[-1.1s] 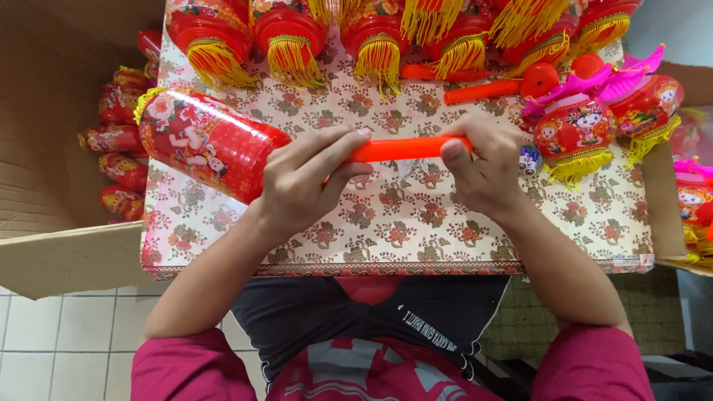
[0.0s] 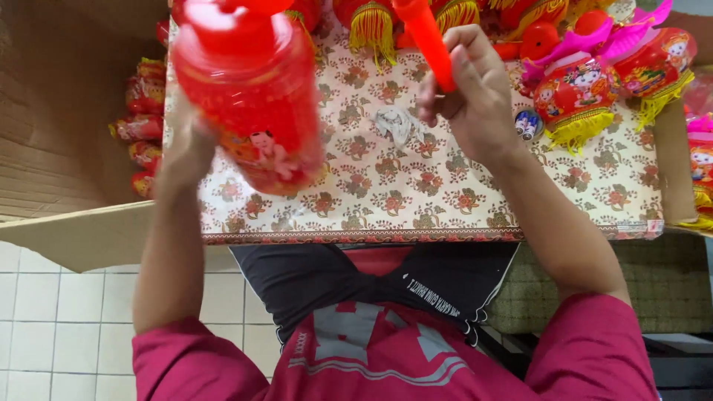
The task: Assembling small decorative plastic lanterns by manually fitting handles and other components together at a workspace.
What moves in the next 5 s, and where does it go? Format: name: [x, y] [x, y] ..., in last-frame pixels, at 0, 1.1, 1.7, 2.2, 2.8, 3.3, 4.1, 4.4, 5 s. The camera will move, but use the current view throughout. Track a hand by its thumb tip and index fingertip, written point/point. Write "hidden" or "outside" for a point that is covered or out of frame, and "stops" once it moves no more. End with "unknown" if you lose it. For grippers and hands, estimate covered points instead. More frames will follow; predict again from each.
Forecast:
large red printed lantern: [254, 100] [307, 97] [348, 91] [356, 113] [353, 112] [340, 89] [349, 135] [324, 82] [375, 114]
red plastic handle stick: [428, 42] hidden hidden hidden hidden [296, 23] [276, 18] [268, 16] [327, 47]
small crumpled white cloth: [394, 124] hidden hidden [351, 107] hidden hidden [380, 84] [399, 78] [438, 67]
left hand: [236, 132]/[223, 43] [290, 55]/[381, 61] [292, 82]/[358, 89] [289, 88]/[370, 78] [326, 111]/[358, 100] [304, 99]/[338, 60] [315, 140]/[366, 82] [299, 99]/[312, 52] [337, 133]/[364, 63]
right hand: [454, 51]/[440, 51] [416, 77]/[414, 113] [301, 172]/[330, 178] [386, 66]/[355, 32] [335, 141]/[330, 148] [306, 189]/[284, 171] [420, 90]/[419, 5] [335, 193]/[303, 143] [460, 77]/[481, 3]

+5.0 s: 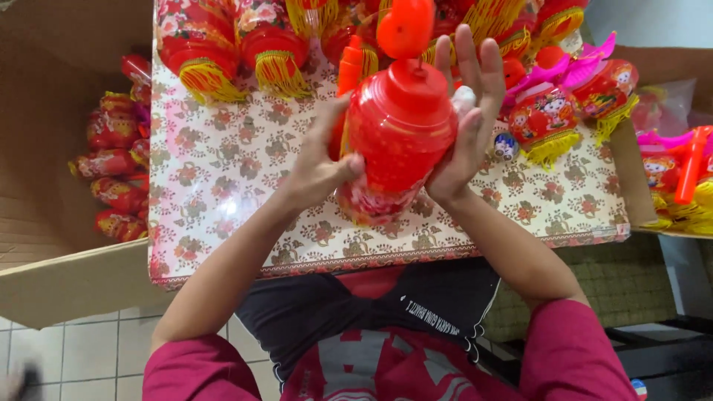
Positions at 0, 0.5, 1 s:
large red printed lantern: [396, 143] [362, 118] [397, 151]
small crumpled white cloth: [463, 101] [461, 120] [459, 138]
left hand: [364, 161]/[377, 95] [351, 124]/[349, 118] [361, 142]/[385, 112]
right hand: [474, 107]/[489, 46] [374, 161]/[345, 122] [469, 156]/[465, 96]

